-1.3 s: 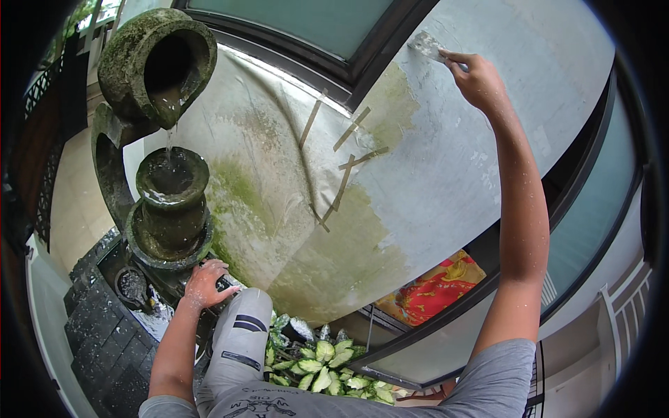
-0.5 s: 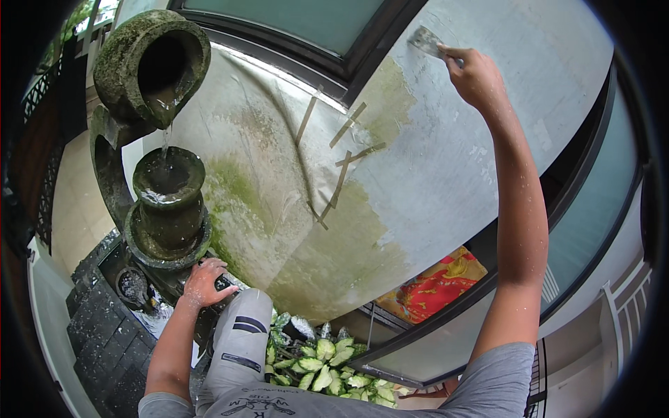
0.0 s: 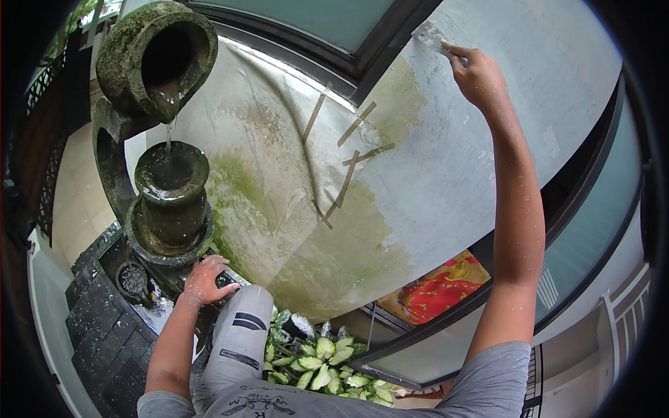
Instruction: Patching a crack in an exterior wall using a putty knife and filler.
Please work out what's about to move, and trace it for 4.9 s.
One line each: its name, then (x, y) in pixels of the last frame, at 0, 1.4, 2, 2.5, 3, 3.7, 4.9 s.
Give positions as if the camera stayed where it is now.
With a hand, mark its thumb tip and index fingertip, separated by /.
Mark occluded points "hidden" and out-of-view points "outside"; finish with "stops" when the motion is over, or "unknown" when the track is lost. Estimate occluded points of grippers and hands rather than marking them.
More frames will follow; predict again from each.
metal putty knife with dark handle: (440, 44) (457, 52) (459, 52) (441, 45) (329, 292) hidden (348, 364)
left hand: (239, 288)/(228, 268) (239, 288)/(229, 269) (239, 288)/(229, 270) (238, 288)/(226, 270) (242, 283)/(232, 264) (264, 286)/(256, 274) (341, 343)/(345, 341)
right hand: (461, 58)/(452, 47) (469, 60)/(462, 51) (469, 60)/(463, 51) (458, 57)/(452, 44) (334, 305)/(338, 299) (297, 394)/(298, 399) (346, 377)/(341, 373)

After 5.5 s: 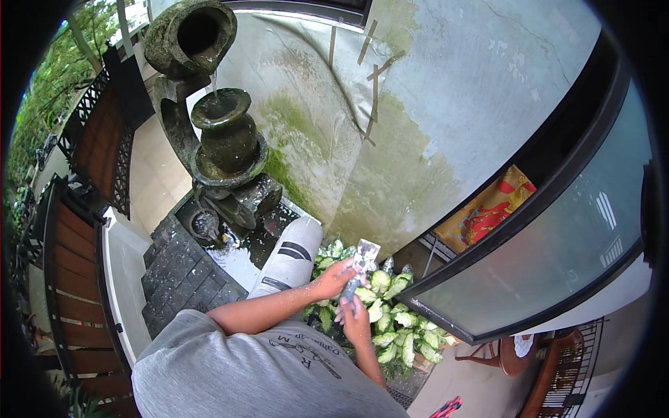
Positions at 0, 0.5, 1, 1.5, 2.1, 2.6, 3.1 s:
metal putty knife with dark handle: (358, 272) (330, 257) (411, 110) (436, 39) (408, 104) (419, 75) (419, 55)
left hand: (358, 269)/(365, 269) (336, 258)/(340, 254) (401, 128)/(408, 94) (433, 63)/(441, 26) (416, 114)/(415, 87) (426, 86)/(426, 64) (426, 60)/(415, 37)
right hand: (343, 300)/(341, 299) (332, 349)/(338, 344) (353, 355)/(353, 354) (358, 354)/(348, 357) (362, 349)/(344, 353) (362, 364)/(344, 367) (357, 361)/(341, 365)

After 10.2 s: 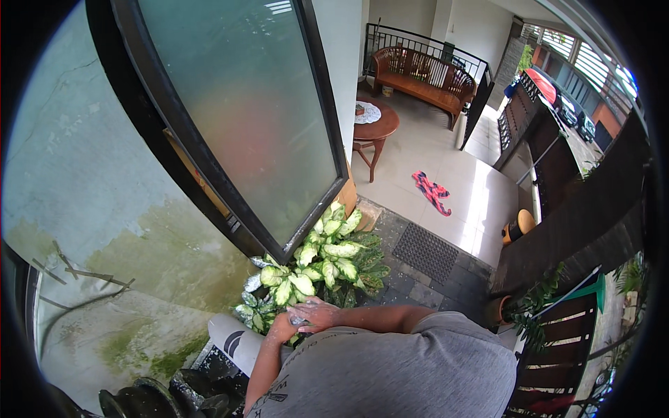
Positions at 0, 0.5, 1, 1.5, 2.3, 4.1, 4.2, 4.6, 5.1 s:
metal putty knife with dark handle: (297, 320) (290, 308) (303, 314) (294, 317) (294, 322) (372, 253) (369, 253) (354, 257) (238, 332)
left hand: (303, 324)/(300, 316) (300, 315)/(293, 313) (305, 319)/(300, 320) (305, 318)/(299, 315) (297, 323)/(292, 323) (392, 273)/(396, 265) (386, 273)/(391, 264) (357, 271)/(366, 270) (232, 318)/(242, 316)
right hand: (301, 329)/(290, 307) (345, 316)/(351, 309) (389, 333)/(396, 335) (402, 297)/(404, 294) (387, 286)/(389, 287) (338, 296)/(332, 295) (333, 315)/(326, 313) (309, 327)/(300, 325) (152, 219)/(129, 192)

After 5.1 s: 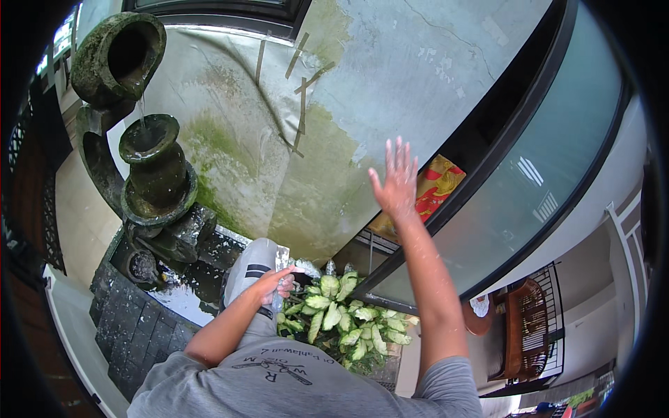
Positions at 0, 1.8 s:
metal putty knife with dark handle: (279, 274) (251, 274)
left hand: (292, 266)/(298, 275) (249, 255)/(269, 261)

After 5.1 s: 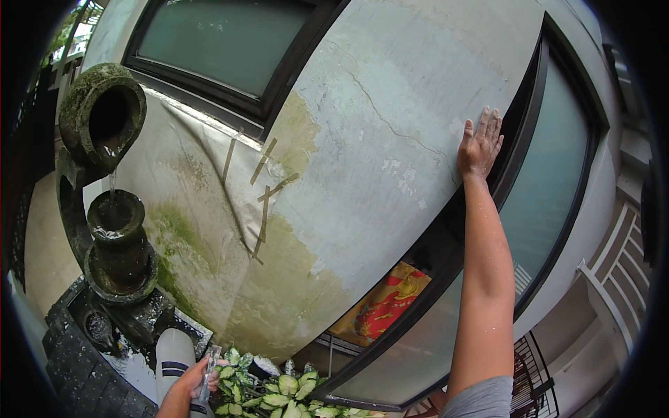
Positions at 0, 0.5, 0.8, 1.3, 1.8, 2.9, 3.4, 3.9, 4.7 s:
metal putty knife with dark handle: (208, 372) (213, 368) (218, 385) (222, 378) (233, 382) (289, 381) (339, 254) (332, 172) (336, 178)
left hand: (207, 355)/(226, 363) (210, 352)/(228, 363) (221, 368)/(231, 372) (225, 371)/(227, 369) (233, 382)/(235, 373) (256, 109)/(246, 86) (258, 112)/(248, 91) (257, 112)/(249, 91) (256, 113)/(243, 91)
right hand: (469, 121)/(489, 107) (321, 246)/(325, 214) (245, 387)/(247, 380) (255, 406)/(251, 407) (235, 399)/(227, 399) (289, 391)/(285, 389) (336, 274)/(342, 259) (334, 188)/(341, 170) (337, 193)/(343, 176)

